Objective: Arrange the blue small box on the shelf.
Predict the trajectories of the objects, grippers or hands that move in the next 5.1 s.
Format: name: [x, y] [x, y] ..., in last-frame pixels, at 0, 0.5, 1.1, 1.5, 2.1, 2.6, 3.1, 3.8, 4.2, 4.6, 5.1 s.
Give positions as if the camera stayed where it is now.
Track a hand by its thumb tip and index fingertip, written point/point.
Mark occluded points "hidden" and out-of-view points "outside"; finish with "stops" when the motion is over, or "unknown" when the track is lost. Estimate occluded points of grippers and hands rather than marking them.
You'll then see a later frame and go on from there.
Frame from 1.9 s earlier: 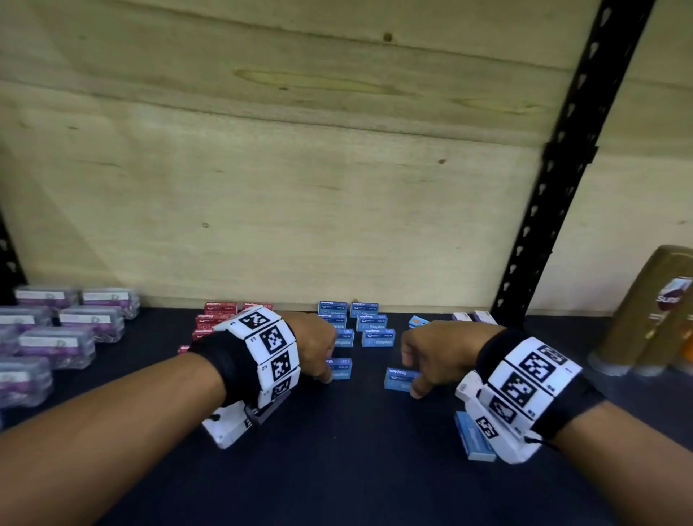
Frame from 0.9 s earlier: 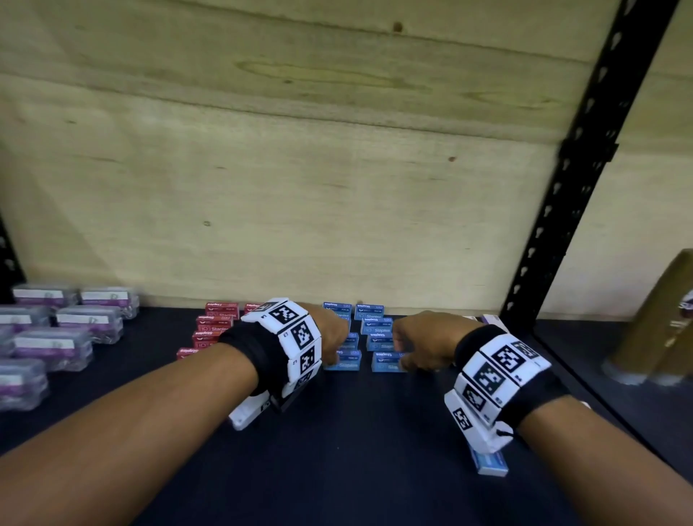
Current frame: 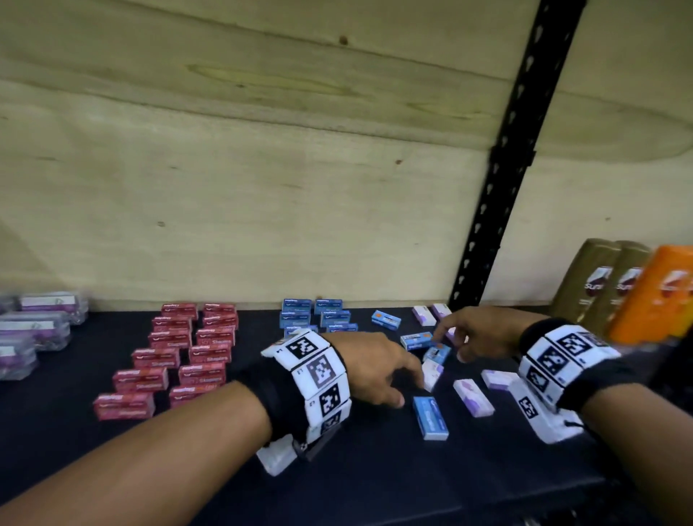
small blue staples box: [430, 418] [429, 418] [356, 401] [312, 380] [305, 377] [309, 376] stops
small blue staples box: [437, 354] [439, 356] [450, 357] [438, 332] [380, 360] [347, 376] stops
small blue staples box: [416, 341] [416, 341] [416, 341] [416, 341] [416, 341] [416, 341] [416, 341] [416, 341] [416, 335] [421, 330] [422, 327]
left hand: [408, 392]/[425, 378] [423, 412]/[450, 404] [352, 412]/[361, 387] [311, 386]/[314, 370] [302, 377]/[302, 363] [308, 376]/[306, 360] [307, 384]/[300, 361] [362, 312]/[359, 304] [379, 319]/[383, 306] [379, 323]/[387, 306] [381, 301]/[380, 300]
right hand: [462, 360]/[436, 347] [454, 367]/[432, 350] [456, 370]/[447, 354] [444, 335]/[440, 335] [379, 362]/[378, 352] [341, 384]/[345, 368] [345, 381]/[347, 360] [431, 355]/[422, 334] [429, 338]/[420, 333] [429, 326]/[425, 329] [430, 324]/[424, 326]

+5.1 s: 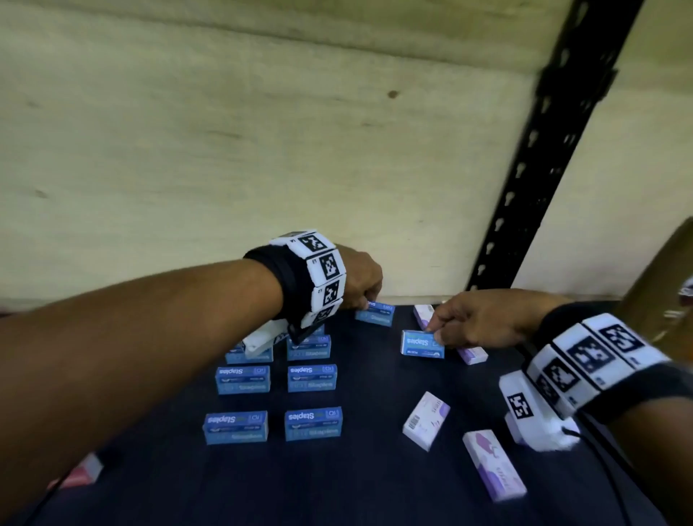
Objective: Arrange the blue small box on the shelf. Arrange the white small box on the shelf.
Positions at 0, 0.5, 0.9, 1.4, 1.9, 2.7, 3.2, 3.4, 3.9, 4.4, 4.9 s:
small blue staples box: [375, 313] [303, 310] [250, 410] [228, 488] [232, 486] [244, 478] [241, 479] [235, 478] [239, 474] [233, 473] [229, 478]
small blue staples box: [422, 344] [416, 329] [390, 365] [331, 480] [329, 475] [326, 466] [318, 463] stops
left hand: [368, 302]/[369, 299] [304, 296]/[307, 292] [235, 395]/[246, 382] [206, 487]/[211, 475] outside/[221, 448] [206, 491]/[207, 467] [202, 493]/[202, 477] [199, 496]/[194, 480] [205, 495]/[200, 478] [206, 495]/[206, 457] [367, 322]/[373, 315]
right hand: [434, 337]/[426, 339] [432, 322]/[425, 326] [387, 363]/[395, 355] [337, 505]/[335, 478] [331, 512]/[342, 453] [335, 484]/[341, 454] [325, 490]/[332, 458] [325, 489]/[330, 455] [319, 489]/[326, 459] [330, 509]/[338, 440] [470, 324]/[471, 323]

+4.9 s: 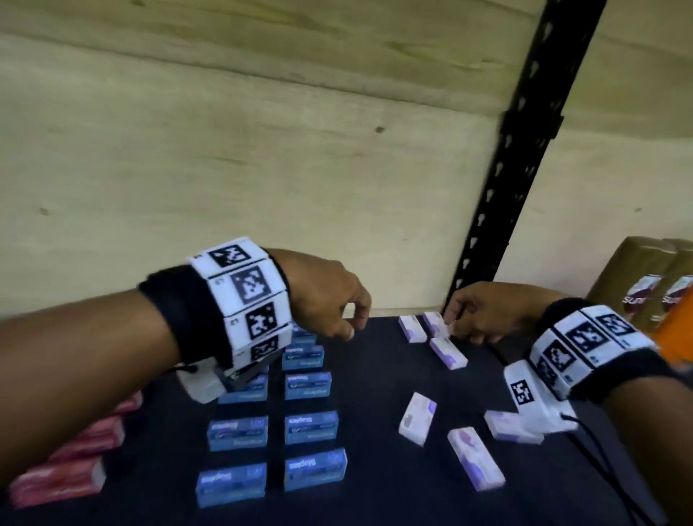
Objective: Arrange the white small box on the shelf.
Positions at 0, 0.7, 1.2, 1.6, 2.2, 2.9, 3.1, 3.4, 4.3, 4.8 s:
small white and purple box: [412, 329] [414, 330] [408, 331] [398, 330] [390, 329] [384, 322] [385, 322] [391, 324] [392, 316] [392, 316]
small white and purple box: [434, 323] [438, 323] [436, 324] [435, 325] [438, 325] [429, 323] [430, 324] [428, 322] [423, 318] [421, 319]
left hand: [359, 331]/[364, 325] [413, 322]/[426, 312] [402, 334]/[396, 314] [391, 339]/[384, 321] [369, 327]/[405, 335] [374, 329]/[365, 317] [374, 325]/[369, 313] [380, 322]/[376, 309] [376, 317]/[360, 311] [376, 317]/[362, 311]
right hand: [452, 332]/[452, 331] [432, 330]/[454, 332] [448, 340]/[442, 328] [440, 336]/[435, 319] [451, 315]/[426, 320] [432, 328]/[428, 317] [437, 330]/[434, 320] [436, 327]/[436, 318] [430, 321]/[430, 314] [427, 322]/[429, 313]

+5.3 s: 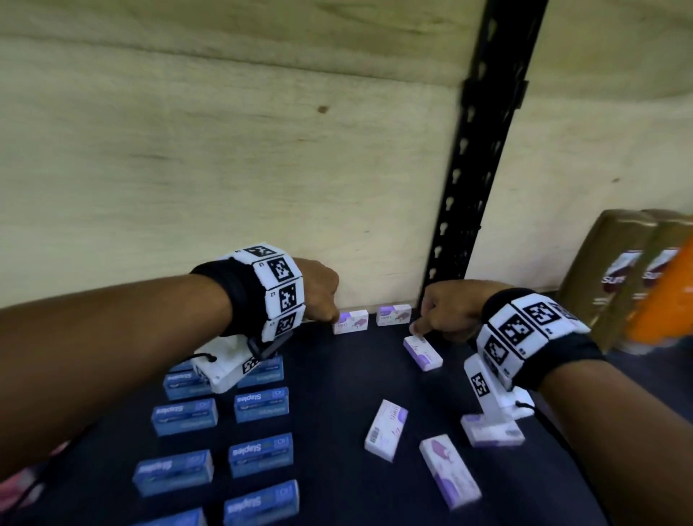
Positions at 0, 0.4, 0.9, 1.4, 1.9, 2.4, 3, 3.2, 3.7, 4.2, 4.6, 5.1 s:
small white and purple box: [387, 429] [384, 434] [379, 412] [354, 398] [348, 394] [356, 398] [357, 350] [360, 347] [362, 342] [365, 342] stops
small white and purple box: [422, 351] [422, 352] [416, 353] [410, 353] [413, 348] [413, 349] [410, 337] [412, 334] [406, 333] stops
small white and purple box: [449, 471] [449, 471] [449, 471] [449, 471] [449, 471] [449, 471] [449, 471] [449, 471] [449, 471] [449, 471] [449, 471] [446, 454]
left hand: [338, 317]/[313, 312] [409, 410]/[356, 393] [375, 429]/[357, 388] [340, 409]/[345, 381] [360, 394]/[376, 369] [341, 381]/[367, 381] [351, 347]/[333, 335] [355, 342]/[342, 335] [359, 334]/[354, 326] [357, 348]/[344, 327] [351, 351]/[353, 319] [435, 467]/[472, 438]
right hand: [407, 328]/[438, 329] [415, 357]/[438, 352] [421, 378]/[407, 332] [430, 367]/[400, 345] [417, 352]/[418, 340] [423, 356]/[418, 340] [420, 338]/[419, 326] [421, 338]/[419, 331] [414, 335]/[412, 323] [415, 339]/[413, 322] [454, 354]/[444, 323] [530, 457]/[504, 413]

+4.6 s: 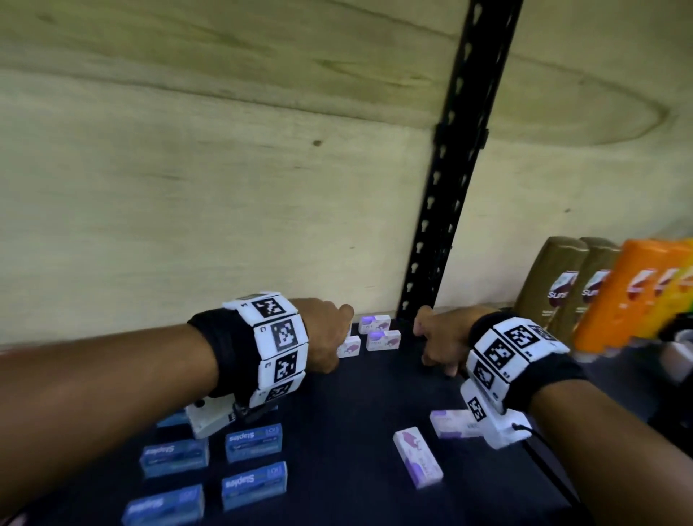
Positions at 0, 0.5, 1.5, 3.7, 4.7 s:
small white and purple box: [417, 457] [418, 455] [356, 415] [356, 363] [351, 365]
small white and purple box: [455, 423] [457, 423] [429, 393] [392, 358] [391, 359]
left hand: [334, 353]/[337, 324] [404, 449]/[437, 427] [356, 410]/[375, 422] [343, 360]/[347, 349] [318, 365]/[314, 340]
right hand: [425, 358]/[417, 331] [484, 442]/[466, 408] [445, 391]/[434, 391] [404, 361]/[405, 351] [393, 368]/[396, 338]

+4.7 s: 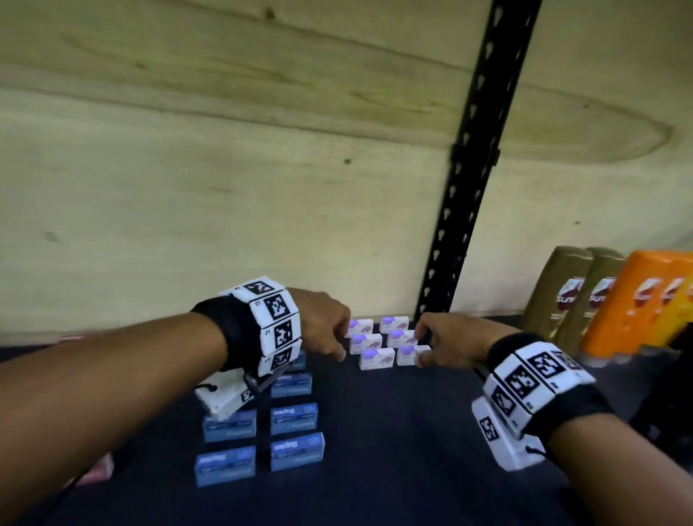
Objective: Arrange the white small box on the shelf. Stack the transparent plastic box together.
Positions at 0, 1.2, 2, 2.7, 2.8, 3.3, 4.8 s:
right hand: [414, 363]/[416, 337] outside outside outside outside outside outside

